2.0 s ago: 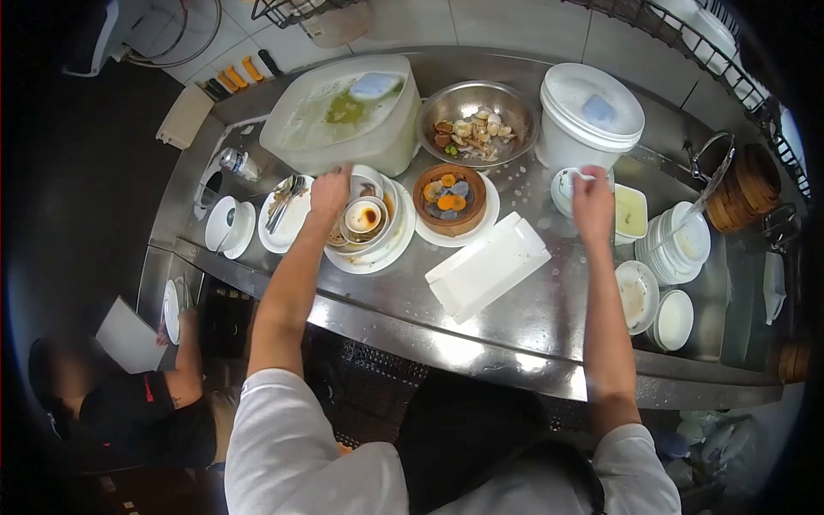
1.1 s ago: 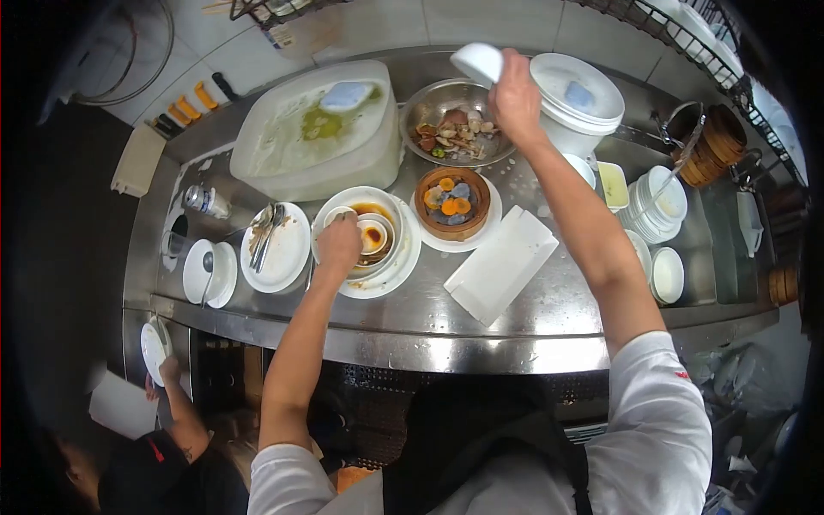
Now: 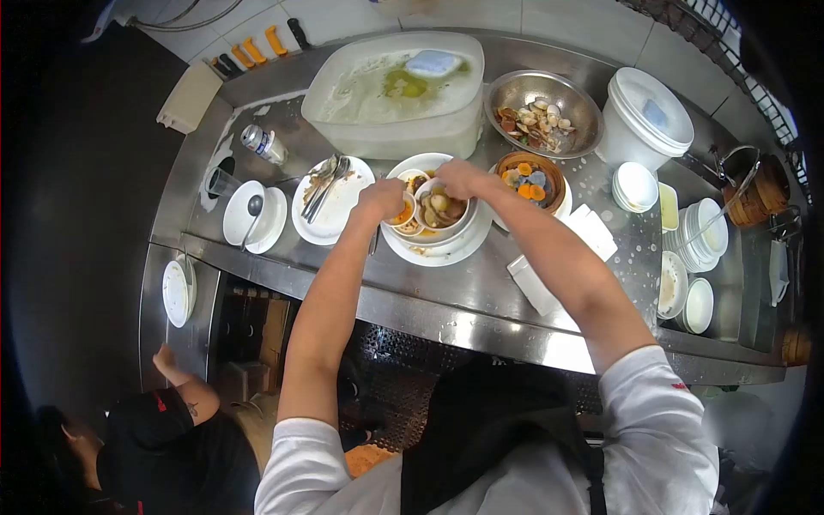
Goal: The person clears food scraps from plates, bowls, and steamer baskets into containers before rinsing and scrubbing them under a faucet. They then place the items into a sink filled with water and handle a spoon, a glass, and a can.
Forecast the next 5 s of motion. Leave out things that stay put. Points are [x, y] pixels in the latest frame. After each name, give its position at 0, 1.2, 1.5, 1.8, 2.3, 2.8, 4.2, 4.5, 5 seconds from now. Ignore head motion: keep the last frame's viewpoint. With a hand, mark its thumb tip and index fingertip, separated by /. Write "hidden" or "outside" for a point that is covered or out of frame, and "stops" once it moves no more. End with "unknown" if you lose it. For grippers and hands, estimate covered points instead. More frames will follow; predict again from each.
small white bowl with orange sauce: [440, 206] [642, 177] [636, 181] stops
stack of small sauce dishes: [399, 210] [425, 187] [459, 176] [676, 219] [692, 222] [695, 235] [683, 237] stops
left hand: [393, 204]/[400, 192] [429, 203]/[433, 174] [464, 196]/[471, 165] [685, 239]/[692, 214] [706, 228]/[700, 217] [711, 225]/[708, 225] [692, 219]/[682, 223] [693, 221]/[690, 228] [701, 218]/[699, 224]
right hand: [447, 187]/[444, 183] [657, 189]/[661, 188] [691, 200]/[690, 199] [710, 210]/[704, 207] [707, 218]/[694, 214] [707, 230]/[696, 225] [703, 237]/[690, 233] [701, 226]/[693, 225] [697, 222]/[691, 219]

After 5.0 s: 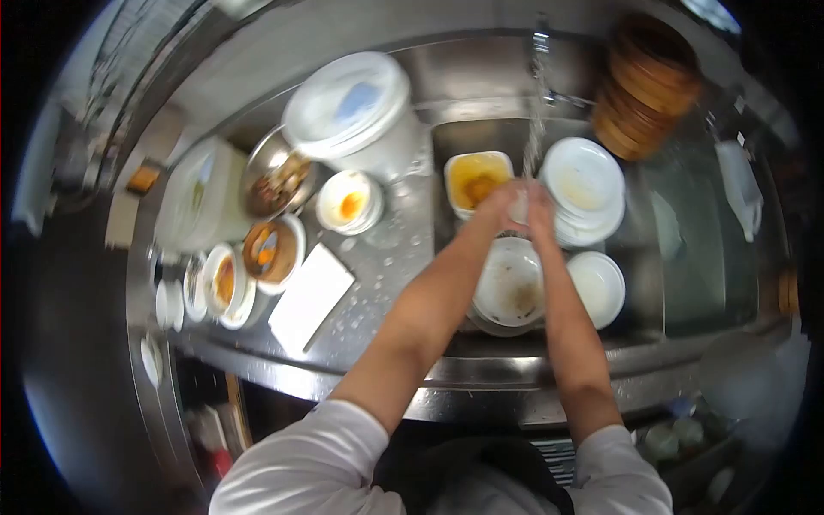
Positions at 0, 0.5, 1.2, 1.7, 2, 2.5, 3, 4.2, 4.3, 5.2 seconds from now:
large white bowl with orange sauce: [223, 279] [223, 279] [223, 279] [223, 279] [223, 279] [223, 279] [222, 281] [529, 210] [533, 221] [510, 283]
bunch of metal cutlery: [192, 278] [192, 278] [192, 278] [192, 278] [193, 274] [188, 272] [190, 267] [233, 279] [276, 276] [503, 228]
metal spoon: hidden hidden [202, 294] [193, 312] [195, 278] hidden hidden hidden hidden hidden
left hand: [524, 179]/[533, 187] [457, 243]/[462, 235] [210, 310]/[209, 306] [187, 334]/[189, 331] [192, 292]/[189, 285] [184, 287]/[181, 280] [184, 278]/[182, 274] [235, 310]/[236, 305] [288, 300]/[288, 293] [518, 243]/[519, 249]
right hand: [528, 185]/[527, 182] [526, 203]/[517, 195] [412, 85]/[415, 74] [240, 177]/[249, 172] [236, 250]/[246, 249] [231, 288]/[236, 287] [227, 296]/[237, 290] [573, 230]/[585, 221] [577, 213]/[589, 198] [535, 203]/[538, 198]

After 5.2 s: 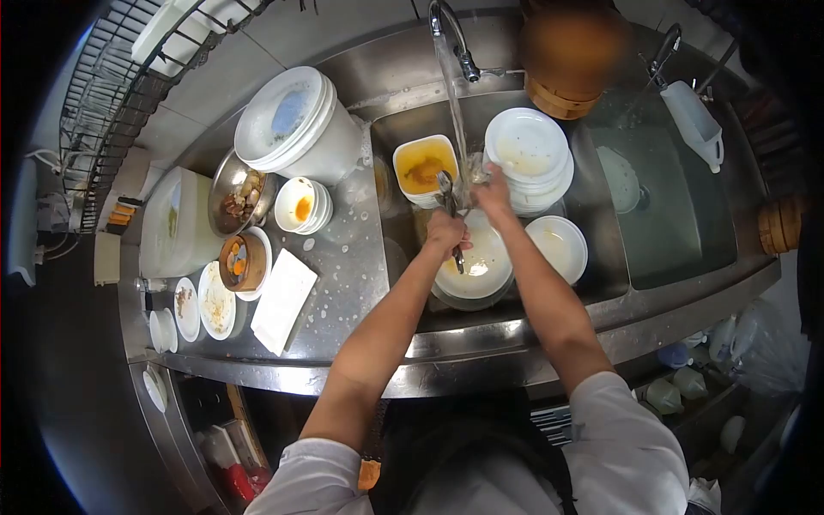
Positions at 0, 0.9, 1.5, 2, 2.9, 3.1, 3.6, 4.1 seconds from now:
bunch of metal cutlery: [449, 206] [468, 189] [479, 180] [330, 217] hidden hidden hidden hidden
white plate with brown scraps: [187, 309] [187, 309] [187, 309] [189, 310] [173, 344] [163, 338] [203, 202] [196, 285]
white plate with orange stains: [216, 301] [216, 301] [216, 301] [216, 301] [217, 301] [213, 309] [227, 344] [294, 293]
left hand: [463, 217]/[465, 223] [466, 232]/[462, 218] [288, 313]/[287, 300] [188, 332]/[194, 337] [161, 365]/[161, 359] [147, 359]/[147, 349] [166, 200]/[168, 198] [159, 300]/[162, 287]
right hand: [476, 176]/[480, 172] [450, 201]/[443, 207] [469, 170]/[467, 164] [316, 210]/[318, 198] [222, 314]/[232, 308] [218, 319]/[221, 307] [242, 371]/[249, 347] [329, 347]/[350, 307]

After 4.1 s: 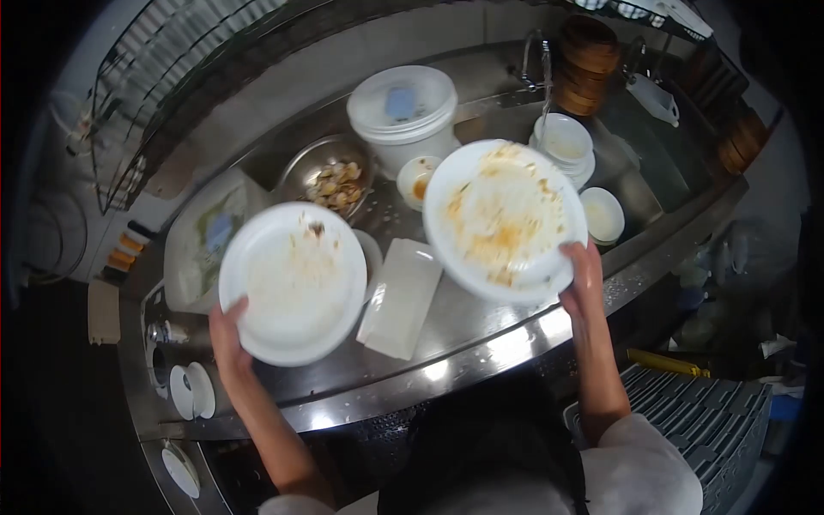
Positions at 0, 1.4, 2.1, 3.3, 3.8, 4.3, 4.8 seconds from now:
white plate with brown scraps: [292, 283] [552, 192] [543, 176] hidden hidden hidden hidden
bamboo steamer basket: [334, 266] [334, 266] [334, 266] [333, 271] [324, 289] [346, 316] [528, 222]
small round white plate: [368, 264] [368, 264] [368, 264] [368, 264] [350, 267] [573, 167] [564, 136]
left hand: [245, 298]/[244, 284] [542, 197]/[534, 196] [533, 184]/[526, 181] [317, 287]/[303, 298] [300, 306]/[306, 304] [319, 320]/[324, 312] [513, 211]/[501, 212]
right hand: [564, 250]/[560, 219] [578, 163]/[583, 168] [588, 143]/[576, 147] [536, 169]/[530, 167] [356, 263]/[359, 254] [591, 176]/[594, 176] [583, 185]/[563, 189]

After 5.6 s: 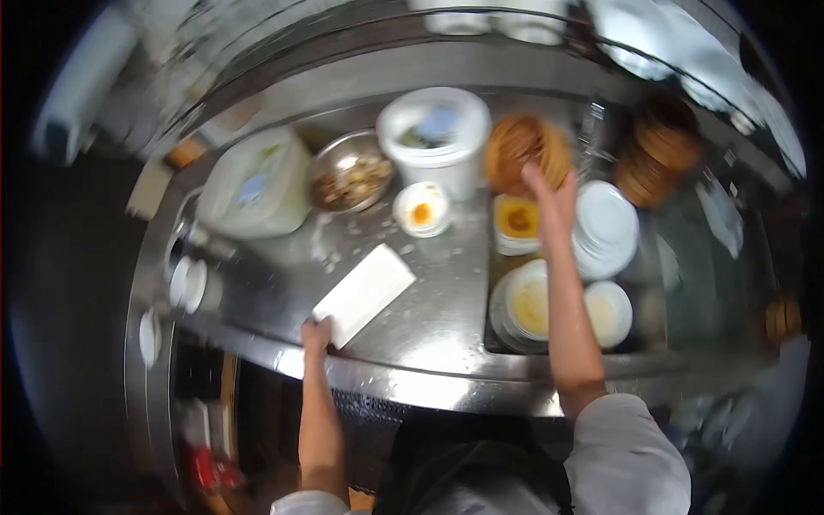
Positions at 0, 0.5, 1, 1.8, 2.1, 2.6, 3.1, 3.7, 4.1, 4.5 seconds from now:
bamboo steamer basket: [527, 156] [739, 318] hidden hidden hidden hidden hidden hidden hidden hidden
rectangular white plate: [363, 295] [350, 307] [517, 308] [529, 131] [432, 118] [477, 109] hidden hidden hidden hidden
clear drinking glass: [167, 262] [167, 262] [167, 262] [167, 262] [167, 262] [167, 262] [176, 254] [215, 184] [204, 178] [204, 178]
silver and blue can: [192, 230] [192, 230] [192, 230] [192, 230] [192, 230] [192, 230] [192, 230] [192, 230] [194, 235] [202, 195]
crumpled white tissue: hidden hidden hidden hidden hidden [196, 232] [196, 232] [197, 232] [198, 233] [210, 207]
left hand: [328, 319]/[322, 321] [326, 324]/[329, 326] [480, 288]/[479, 287] [371, 341]/[376, 332] [302, 335]/[301, 324] [160, 293]/[155, 290] [172, 243]/[163, 241] [213, 170]/[202, 162] [186, 223]/[186, 218] [194, 193]/[195, 190]
right hand: [529, 169]/[548, 159] [747, 344]/[741, 334] [569, 308]/[559, 300] [566, 170]/[567, 151] [448, 107]/[440, 98] [462, 99]/[472, 86] [255, 258]/[253, 246] [250, 278]/[254, 261] stops

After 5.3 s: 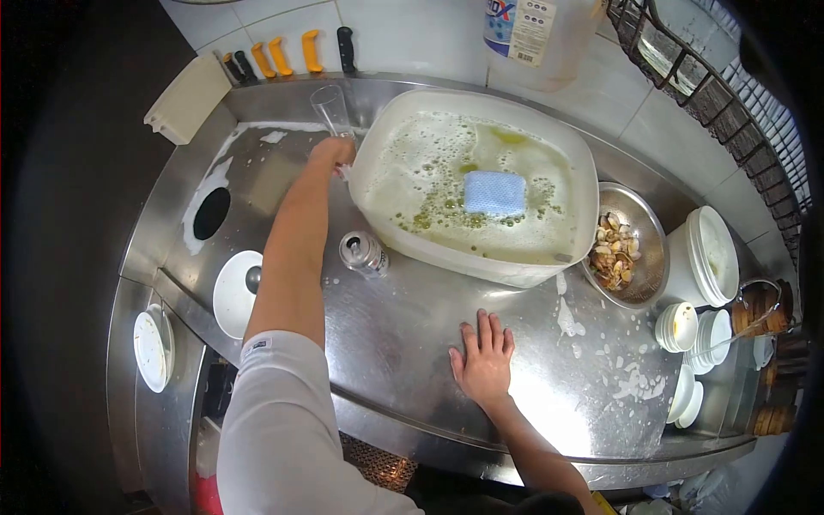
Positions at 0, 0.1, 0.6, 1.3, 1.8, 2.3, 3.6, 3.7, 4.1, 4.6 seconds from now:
silver and blue can: [363, 254] [363, 254] [363, 254] [385, 319] [590, 414] [694, 460] [729, 452] [729, 458] hidden hidden
crumpled white tissue: [344, 170] [344, 173] [234, 202] hidden hidden hidden hidden hidden hidden hidden
white soup bowl: [241, 294] [241, 294] [241, 294] [287, 306] [487, 370] [613, 389] [724, 445] hidden hidden hidden
white saucer plate: [279, 307] [279, 307] [279, 307] [322, 321] [498, 381] [603, 399] hidden hidden hidden hidden
dark soup spoon: [254, 281] [254, 281] [254, 281] [289, 307] [470, 360] [602, 373] hidden hidden hidden hidden
left hand: [356, 159]/[350, 163] [360, 156]/[355, 158] [233, 186]/[233, 190] [267, 309]/[268, 303] [449, 367]/[446, 355] [595, 381]/[578, 371] [733, 441]/[725, 433] [708, 448]/[701, 439] [724, 450]/[722, 444] [712, 453]/[713, 444]
right hand: [457, 351]/[469, 325] [457, 351]/[469, 325] [452, 344]/[465, 317] [401, 347]/[408, 307] [607, 438]/[630, 407] [704, 473]/[713, 458] [741, 459]/[739, 453] [738, 468]/[735, 463] unknown

